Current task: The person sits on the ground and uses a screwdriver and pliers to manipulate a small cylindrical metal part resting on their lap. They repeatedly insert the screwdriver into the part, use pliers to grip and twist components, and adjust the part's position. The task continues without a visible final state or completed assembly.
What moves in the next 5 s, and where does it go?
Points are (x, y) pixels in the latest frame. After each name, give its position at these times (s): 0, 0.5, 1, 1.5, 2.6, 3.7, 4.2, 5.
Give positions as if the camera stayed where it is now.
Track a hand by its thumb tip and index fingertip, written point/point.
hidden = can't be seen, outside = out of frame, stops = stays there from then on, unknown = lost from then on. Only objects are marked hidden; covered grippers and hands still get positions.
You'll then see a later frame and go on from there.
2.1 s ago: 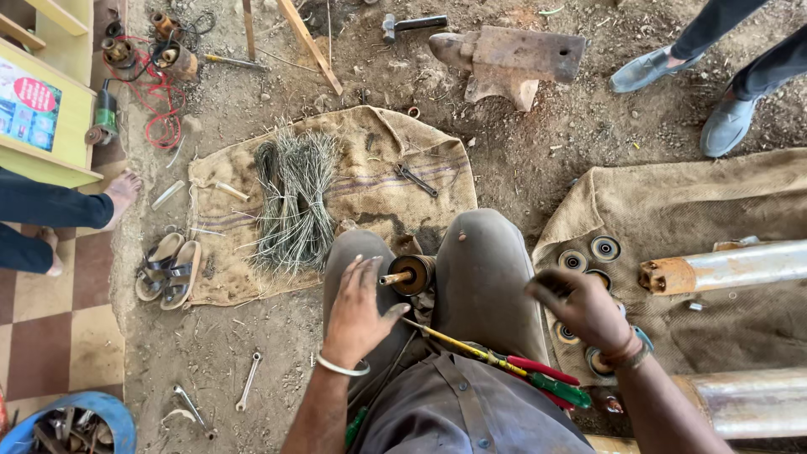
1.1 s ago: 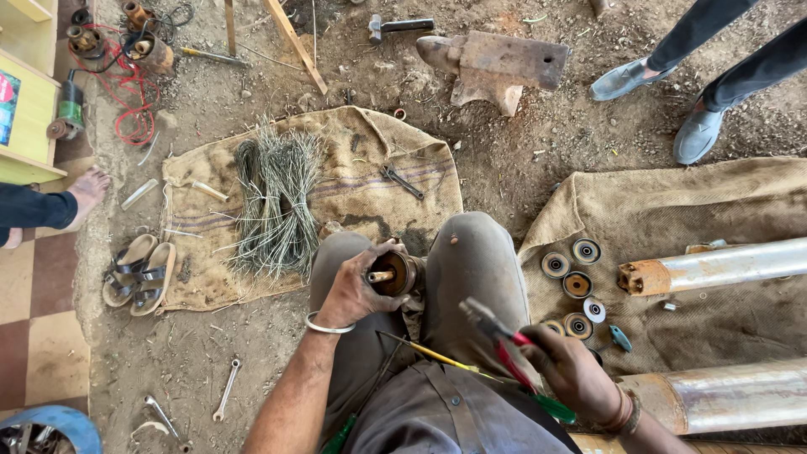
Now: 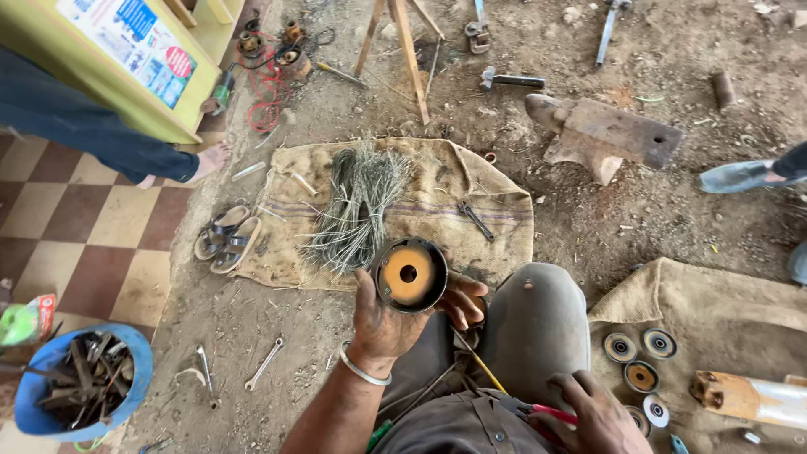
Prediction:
red-handled pliers: (536, 411) (531, 406) (531, 406) (531, 406) (530, 415) (543, 428) stops
yellow-shaft screwdriver with green handle: (485, 370) (485, 370) (485, 370) (485, 370) (485, 370) (485, 370) (492, 386) (590, 360)
steel-shaft screwdriver with green handle: (393, 422) (393, 422) (393, 422) (393, 422) (393, 422) (393, 422) (412, 404) (384, 339)
dark round pump diffuser cup: (411, 275) (526, 356) (618, 417) (726, 375) (713, 328) stops
rusty orange impeller disc: (492, 300) (492, 300) (492, 300) (492, 300) (473, 305) (467, 312) stops
rusty pump shaft assembly: (502, 300) (502, 300) (502, 300) (502, 300) (476, 307) (469, 323) stops
left hand: (352, 271)/(454, 267) (521, 376)/(537, 334) (373, 258)/(396, 244) (412, 280)/(409, 255) (462, 328)/(469, 280) (439, 357)/(418, 337) (370, 429)/(381, 398) (376, 351)/(379, 341)
right hand: (535, 416)/(550, 385) (534, 395)/(568, 331) (609, 401)/(631, 411) (700, 380)/(766, 396) (548, 447)/(574, 419) outside outside/(569, 446) (652, 404)/(647, 378)

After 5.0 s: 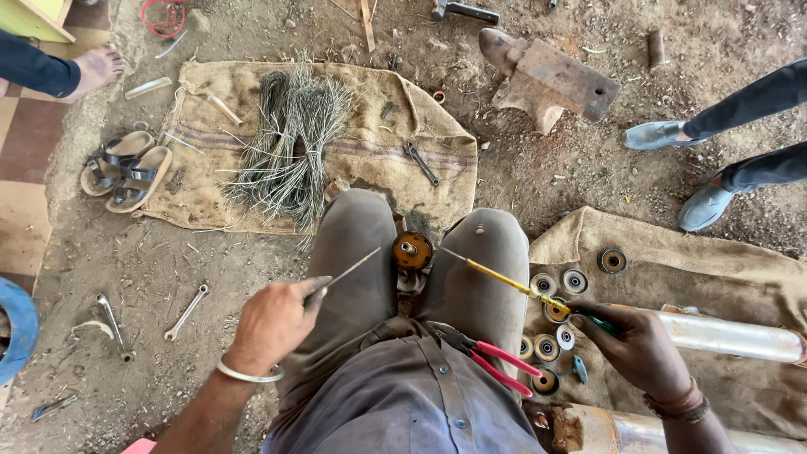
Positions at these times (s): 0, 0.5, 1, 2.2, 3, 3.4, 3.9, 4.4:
yellow-shaft screwdriver with green handle: (530, 291) (532, 291) (530, 289) (527, 292) (526, 276) (521, 269) (526, 260) (524, 259)
steel-shaft screwdriver with green handle: (330, 282) (334, 289) (335, 287) (331, 287) (336, 259) (336, 262) (341, 252) (351, 256)
left hand: (321, 295)/(324, 284) (333, 295)/(337, 288) (328, 296)/(331, 288) (328, 294)/(330, 289) (343, 262)/(324, 251) (344, 263)/(334, 261) (345, 258)/(331, 257) (356, 260)/(343, 258)
right hand: (581, 327)/(577, 305) (581, 319)/(580, 300) (580, 316)/(576, 296) (574, 318)/(574, 300) (564, 291)/(545, 272) (543, 282)/(528, 266) (553, 276)/(537, 264) (550, 277)/(535, 261)

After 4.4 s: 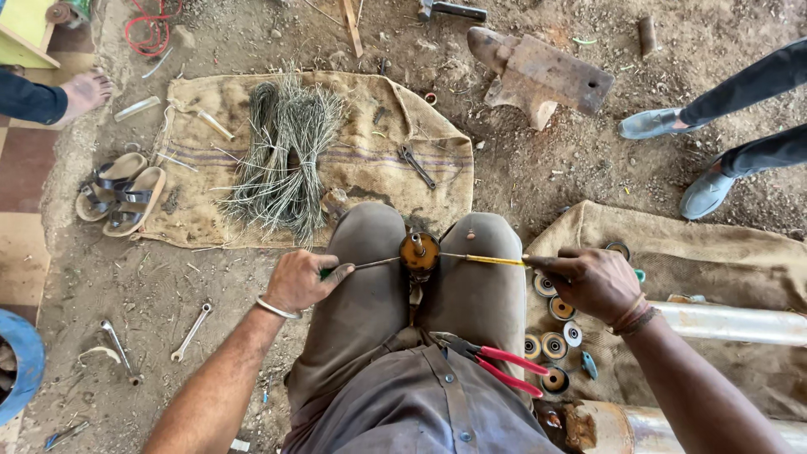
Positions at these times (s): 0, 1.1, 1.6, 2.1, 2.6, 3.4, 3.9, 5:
yellow-shaft screwdriver with green handle: (520, 262) (522, 286) (522, 292) (514, 273) (497, 280) (513, 273) (493, 286) (482, 341)
steel-shaft screwdriver with green handle: (345, 269) (338, 291) (330, 301) (320, 299) (330, 308) (323, 299) (360, 303) (397, 237)
rusty orange impeller disc: (419, 251) (419, 270) (415, 272) (404, 267) (399, 274) (405, 264) (403, 266) (409, 258)
left hand: (350, 273)/(337, 271) (344, 298)/(329, 295) (330, 306)/(319, 309) (327, 308)/(305, 305) (342, 302)/(326, 307) (325, 307)/(306, 306) (365, 300)/(356, 312) (406, 257)/(408, 248)
right hand: (547, 279)/(531, 264) (543, 298)/(535, 282) (547, 307)/(537, 290) (545, 287)/(528, 266) (507, 294)/(501, 279) (531, 285)/(518, 266) (505, 301)/(500, 283) (502, 356)/(493, 338)

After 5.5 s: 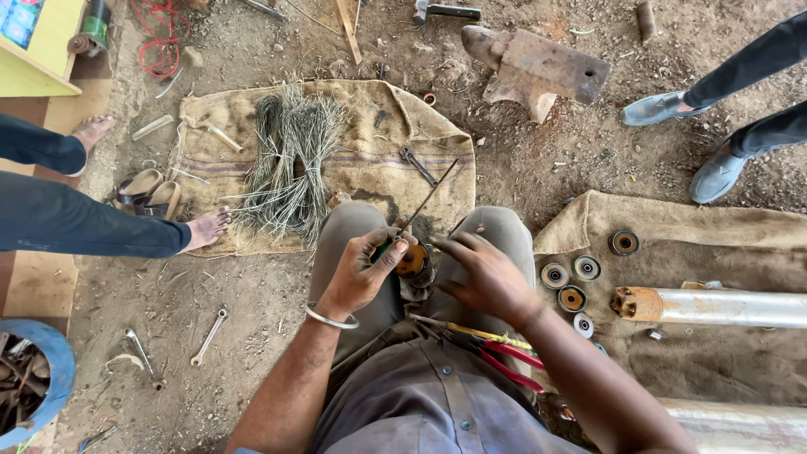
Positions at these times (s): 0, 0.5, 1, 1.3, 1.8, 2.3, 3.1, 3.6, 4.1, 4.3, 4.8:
steel-shaft screwdriver with green handle: (398, 233) (402, 243) (365, 256) (381, 249) (382, 246) (382, 248) (385, 246) (390, 250) (392, 240) (392, 240) (377, 251)
rusty pump shaft assembly: (415, 270) (406, 282) (403, 280) (408, 276) (411, 276) (410, 277) (409, 270) (410, 273) (408, 276) (410, 280) (403, 282)
left hand: (403, 248)/(414, 244) (409, 254)/(415, 248) (380, 244)/(395, 242) (387, 260)/(383, 259) (392, 258)/(388, 261) (395, 259)/(392, 259) (394, 255)/(390, 255) (397, 263)/(388, 250) (393, 250)/(392, 257) (390, 247)/(391, 261) (383, 260)/(394, 265)
right hand: (439, 290)/(435, 240) (406, 284)/(396, 239) (401, 291)/(402, 243) (414, 257)/(405, 235) (418, 253)/(413, 241) (418, 256)/(413, 240) (430, 255)/(424, 234) (422, 244)/(416, 236) (416, 245)/(415, 239) (416, 249)/(415, 246) (408, 250)/(409, 246)

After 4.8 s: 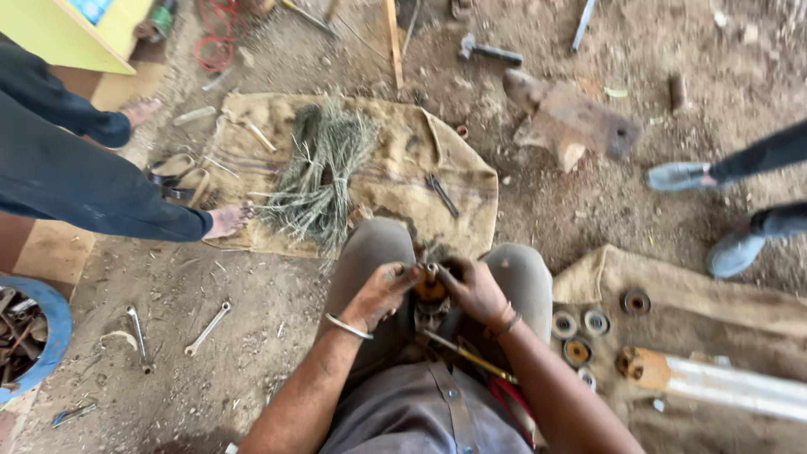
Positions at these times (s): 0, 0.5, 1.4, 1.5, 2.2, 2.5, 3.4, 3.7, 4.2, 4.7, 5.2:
red-handled pliers: (507, 395) (507, 395) (507, 395) (507, 395) (507, 395) (507, 395) (499, 380) (511, 380) (491, 340) (480, 333) (485, 331)
yellow-shaft screwdriver with green handle: (492, 368) hidden hidden hidden (498, 339) (453, 363) (398, 359) stops
steel-shaft screwdriver with green handle: (406, 269) (408, 285) (406, 282) (403, 275) (415, 269) stops
rusty pump shaft assembly: (431, 303) (434, 291) (428, 293) (427, 285) (433, 288) (437, 291) (435, 291) (435, 293) stops
left hand: (414, 278)/(419, 285) (417, 287)/(408, 277) (415, 287)/(417, 269) (414, 278)/(413, 260) (424, 280)/(421, 258) (420, 280)/(418, 258) (425, 277)/(419, 262) (424, 279)/(421, 264) (423, 286)/(423, 267) stops
right hand: (437, 272)/(437, 269) (440, 274)/(440, 257) (490, 298)/(485, 280) (502, 338)/(495, 319) (509, 356)/(505, 338) (477, 382)/(460, 363) (523, 429)/(516, 358) (528, 425)/(515, 378) (486, 357)/(476, 341) (491, 369)/(480, 363) (491, 367)/(483, 360)

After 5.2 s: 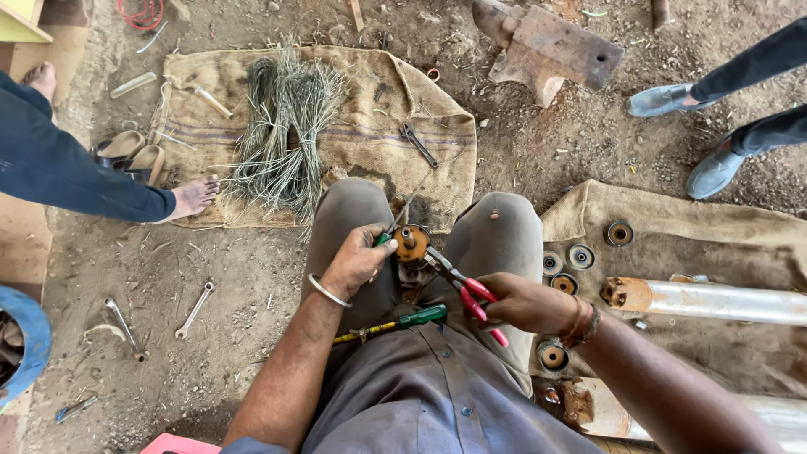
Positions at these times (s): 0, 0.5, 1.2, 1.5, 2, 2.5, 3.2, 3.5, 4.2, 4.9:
red-handled pliers: (467, 289) (458, 284) (458, 263) (460, 263) (604, 233) (543, 330) (578, 293) (597, 254) (455, 268) (451, 262)
steel-shaft screwdriver with green handle: (387, 232) (387, 230) (374, 220) (393, 233) (390, 234) (388, 218) (394, 233) (394, 228) (389, 218) (389, 147)
rusty orange impeller disc: (411, 243) (408, 243) (422, 215) (434, 209) (669, 116) (587, 296) (668, 243) stops
rusty pump shaft assembly: (412, 257) (410, 260) (415, 250) (419, 250) (418, 237) (412, 227) (425, 230) (417, 232) (421, 229) (423, 200)
left hand: (395, 243)/(399, 232) (394, 243)/(400, 239) (379, 230)/(387, 224) (406, 243)/(411, 233) (408, 234)/(406, 223) (397, 232)/(398, 214) (414, 231)/(412, 220) (403, 236)/(408, 221) (402, 227)/(405, 205) (409, 155)/(410, 150)
right hand: (476, 321)/(468, 314) (469, 307)/(458, 306) (469, 297)/(475, 275) (469, 298)/(463, 276) (580, 260)/(575, 223) (535, 312)/(534, 314) (590, 283)/(594, 286) (588, 273)/(584, 248) (454, 281)/(443, 274) (446, 280)/(435, 263)

